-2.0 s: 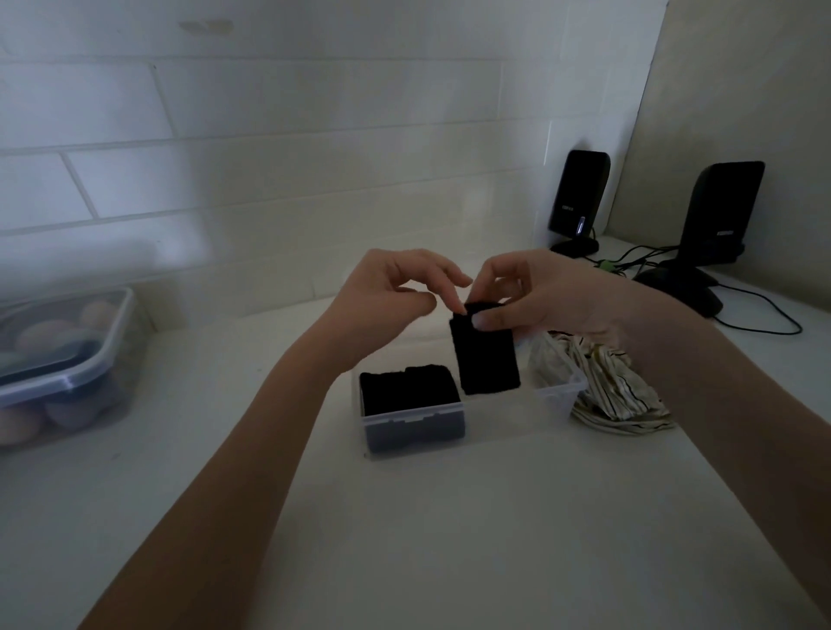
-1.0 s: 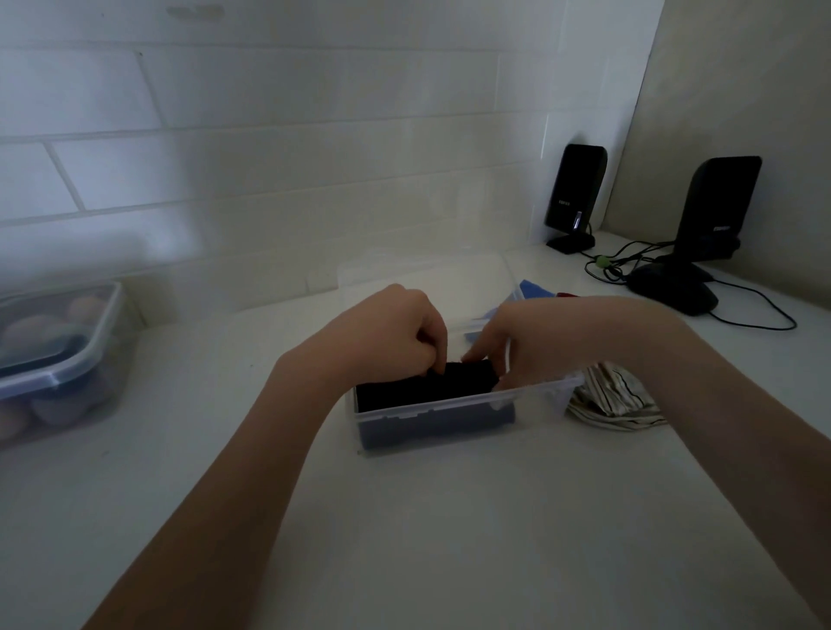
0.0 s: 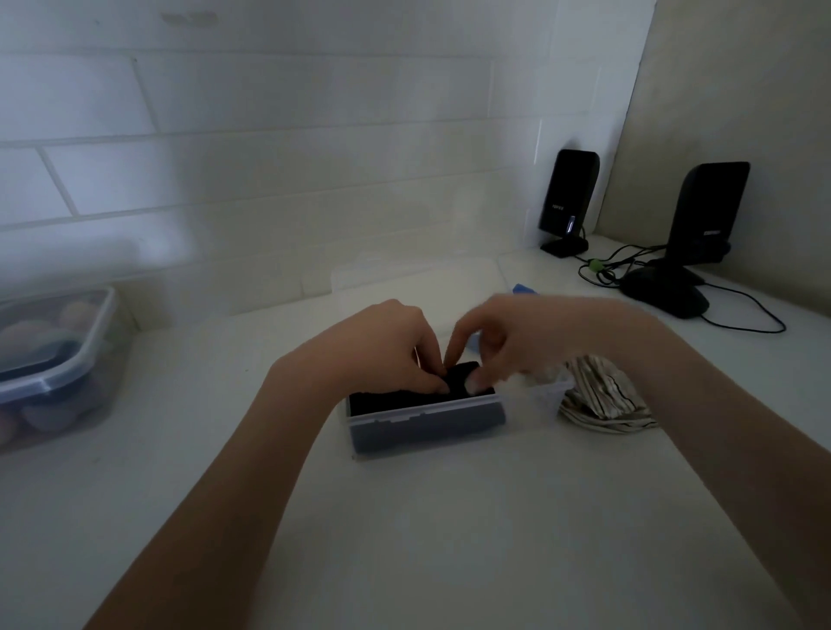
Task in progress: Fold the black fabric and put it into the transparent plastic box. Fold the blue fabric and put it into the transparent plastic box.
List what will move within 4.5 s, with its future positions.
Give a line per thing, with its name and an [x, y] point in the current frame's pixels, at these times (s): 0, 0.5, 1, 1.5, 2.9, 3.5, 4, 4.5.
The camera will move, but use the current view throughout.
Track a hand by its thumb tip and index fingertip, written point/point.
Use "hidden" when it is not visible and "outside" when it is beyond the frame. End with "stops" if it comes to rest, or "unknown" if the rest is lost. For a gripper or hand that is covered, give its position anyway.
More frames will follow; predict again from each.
blue fabric band: [522, 291] [504, 323] [523, 273] [543, 231] [458, 259] [451, 253] [428, 297] [420, 268]
left hand: [450, 380]/[451, 374] [440, 318]/[414, 338] [436, 304]/[422, 329] [445, 305]/[442, 323] [460, 296]/[446, 276] [425, 266]/[401, 271] [421, 261]/[434, 258] [425, 262]/[434, 244]
right hand: [457, 390]/[447, 368] [496, 338]/[476, 323] [538, 273]/[527, 262] [558, 217]/[548, 214] [458, 253]/[443, 249] [446, 276]/[433, 247] [432, 330]/[409, 298] [429, 289]/[415, 283]

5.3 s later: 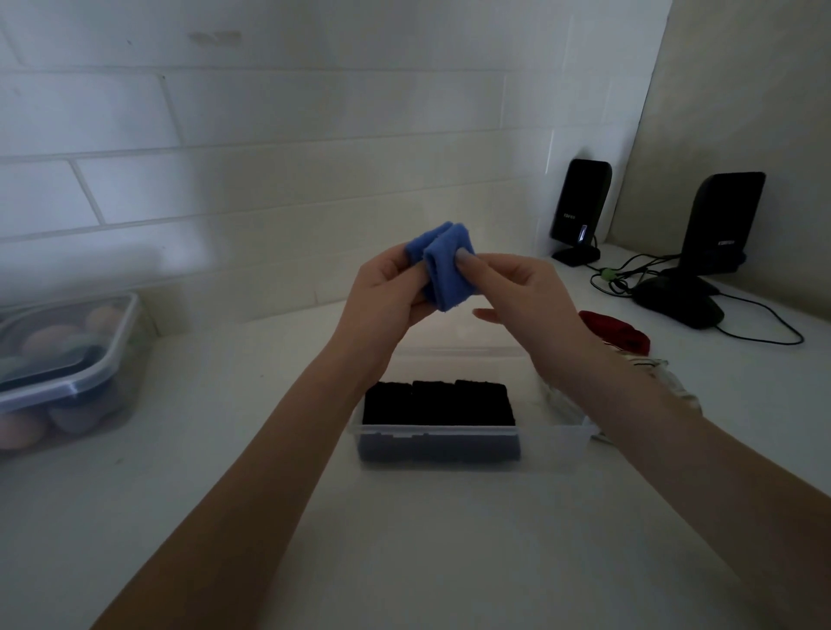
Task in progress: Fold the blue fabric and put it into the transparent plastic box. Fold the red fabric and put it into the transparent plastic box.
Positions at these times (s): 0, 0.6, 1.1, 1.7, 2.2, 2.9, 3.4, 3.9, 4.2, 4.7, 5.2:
blue fabric band: [443, 265] [460, 285] [473, 311] [535, 369] [542, 411] [543, 432] [528, 412] [536, 407] stops
red fabric scrunchie: [614, 333] [614, 333] [614, 333] [614, 333] [614, 333] [614, 333] [614, 333] [614, 333] [614, 333] [562, 330] [507, 289]
left hand: [433, 260]/[455, 236] [454, 273]/[460, 258] [459, 273]/[464, 291] [493, 318]/[487, 322] [499, 392]/[500, 386] [511, 418]/[519, 408] [493, 396]/[502, 391] [498, 394]/[503, 392] [477, 317]/[474, 326] [479, 329]/[473, 342] [457, 282]/[428, 228]
right hand: [457, 248]/[444, 267] [459, 242]/[456, 253] [467, 261]/[470, 274] [515, 337]/[496, 334] [528, 393]/[522, 382] [529, 443]/[530, 412] [507, 395]/[514, 390] [497, 380]/[498, 391] [557, 292]/[550, 299] [542, 339]/[538, 336] [521, 251]/[519, 240]

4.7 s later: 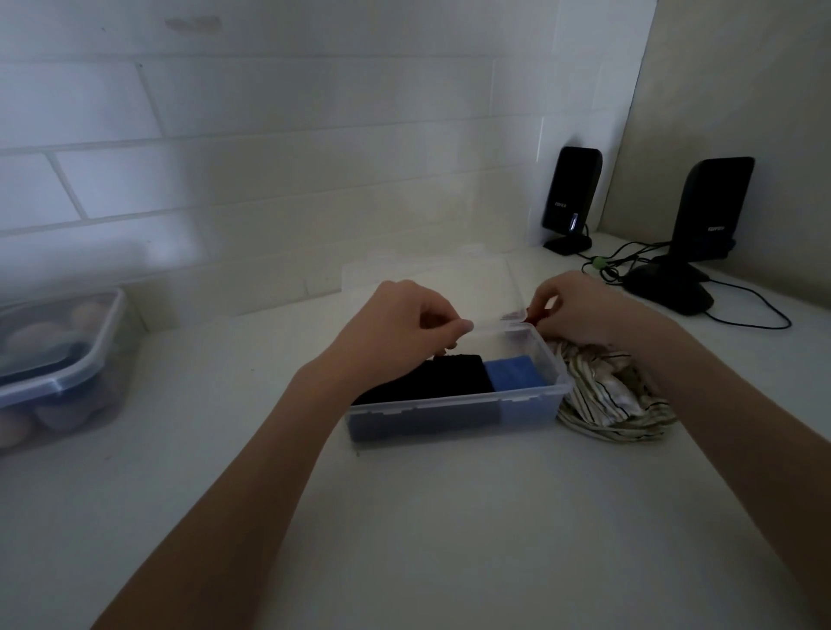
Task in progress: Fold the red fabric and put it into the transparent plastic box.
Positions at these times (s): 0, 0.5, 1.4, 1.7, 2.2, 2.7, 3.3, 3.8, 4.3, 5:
red fabric scrunchie: [545, 316] [471, 261] [407, 260] [408, 262] [428, 277] [430, 280] [437, 248] [443, 275] [442, 312] [424, 369]
striped fabric headband: [614, 390] [614, 390] [581, 375] [594, 370] [625, 387] [619, 421] stops
left hand: [468, 319]/[462, 332] [445, 271]/[416, 217] [404, 228]/[420, 215] [415, 236]/[424, 218] [435, 255]/[449, 234] [431, 249]/[457, 234] [453, 263]/[452, 236] [443, 279]/[464, 257] [424, 308]/[419, 274] [417, 372]/[421, 360]
right hand: [533, 328]/[528, 325] [509, 239]/[505, 227] [489, 380]/[450, 257] [533, 308]/[506, 299] [571, 307]/[573, 303] [420, 272]/[419, 292] [445, 242]/[446, 247] [456, 254]/[442, 248] [448, 305]/[451, 290] [425, 383]/[414, 357]

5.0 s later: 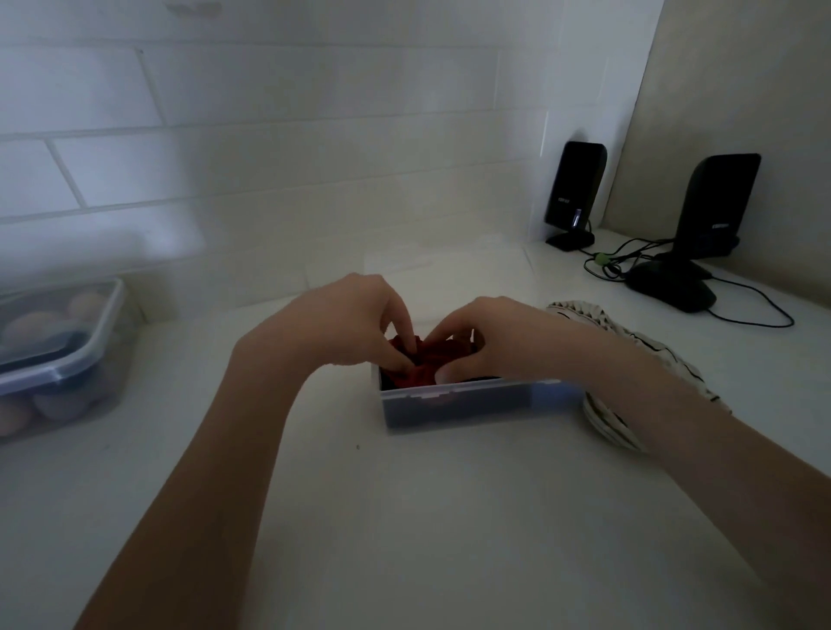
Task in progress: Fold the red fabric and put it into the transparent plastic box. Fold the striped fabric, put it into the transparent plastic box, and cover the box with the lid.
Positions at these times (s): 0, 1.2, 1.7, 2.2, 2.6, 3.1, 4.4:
striped fabric headband: [636, 364] [636, 364] [636, 364] [645, 389] [542, 219] [456, 239] [435, 252]
left hand: [418, 366]/[422, 353] [416, 389]/[415, 363] [396, 301]/[416, 305] [447, 327]/[460, 330] [457, 285]/[454, 251] [383, 221]/[416, 224] [448, 265]/[400, 177]
right hand: [426, 377]/[415, 350] [422, 410]/[409, 368] [549, 317]/[563, 304] [565, 329]/[558, 321] [518, 160]/[509, 173] [501, 185]/[489, 196] [440, 234]/[434, 231]

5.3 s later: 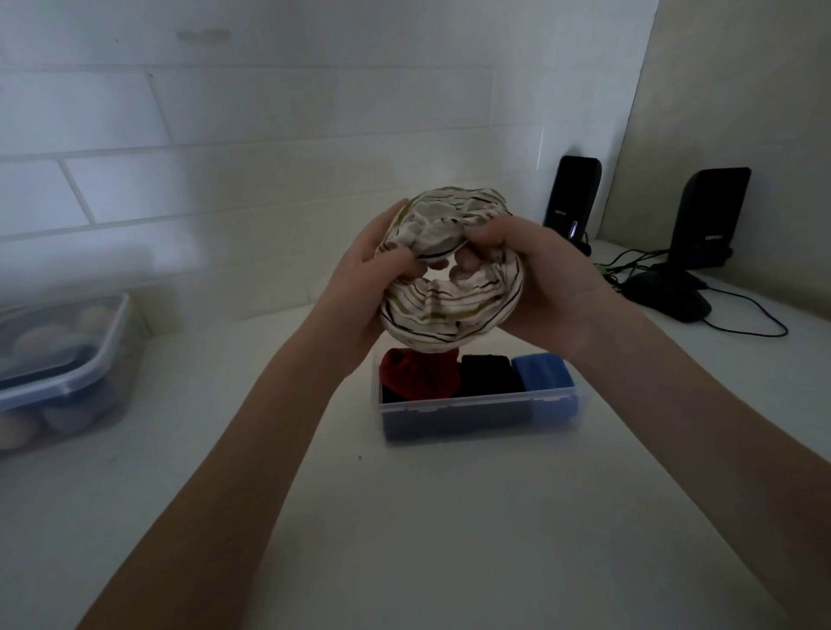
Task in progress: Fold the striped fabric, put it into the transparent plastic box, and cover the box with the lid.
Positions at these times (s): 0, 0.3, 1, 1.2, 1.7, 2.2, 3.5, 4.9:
striped fabric headband: [451, 270] [430, 270] [481, 319] [493, 340] [500, 357] [504, 365] [497, 384] [510, 392]
left hand: [422, 273]/[435, 217] [391, 250]/[400, 241] [463, 337]/[490, 300] [483, 364]/[503, 313] [474, 392]/[484, 331] [479, 395]/[501, 340] [469, 400]/[519, 367] [471, 407]/[486, 382]
right hand: [459, 238]/[467, 244] [443, 273]/[436, 257] [524, 298]/[524, 293] [519, 323]/[531, 317] [547, 361]/[495, 338] [528, 373]/[512, 329] [522, 379]/[513, 367] [533, 405]/[489, 359]

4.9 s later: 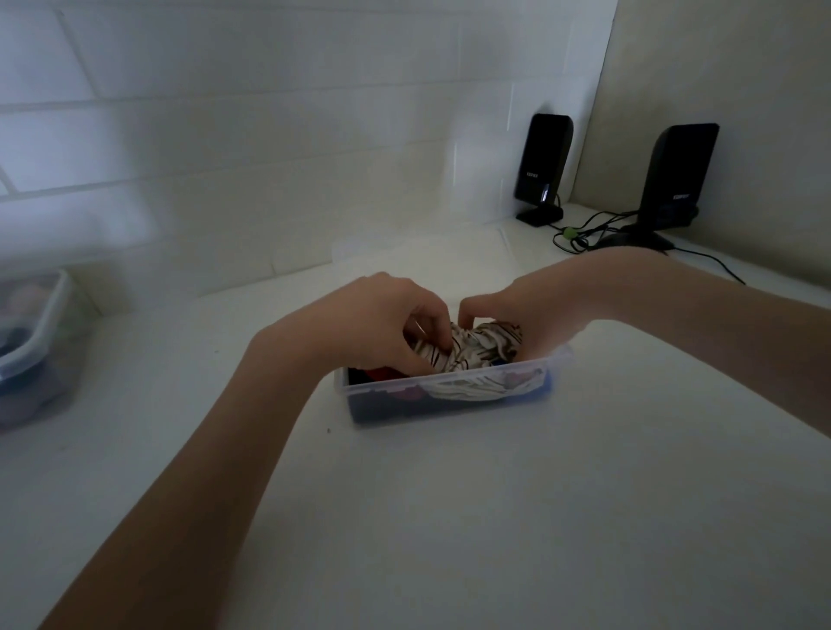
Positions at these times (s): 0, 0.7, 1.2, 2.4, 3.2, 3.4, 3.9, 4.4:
striped fabric headband: [476, 357] [464, 354] [470, 351] [458, 333] stops
transparent plastic box with hinged lid: [452, 372] [452, 372] [452, 372] [442, 340] [446, 334] [442, 332] [386, 304] [187, 299]
left hand: [439, 374]/[455, 349] [438, 377]/[455, 343] [439, 316]/[446, 318] [351, 289]/[381, 308] [400, 377]/[432, 312] [397, 377]/[430, 310] [395, 308]/[372, 260] [202, 312]/[175, 264]
right hand: [502, 370]/[459, 326] [475, 370]/[457, 332] [481, 348]/[459, 308] [551, 296]/[513, 292] [486, 359]/[474, 286] [483, 358]/[469, 290] [435, 314]/[412, 286] [248, 289]/[214, 262]

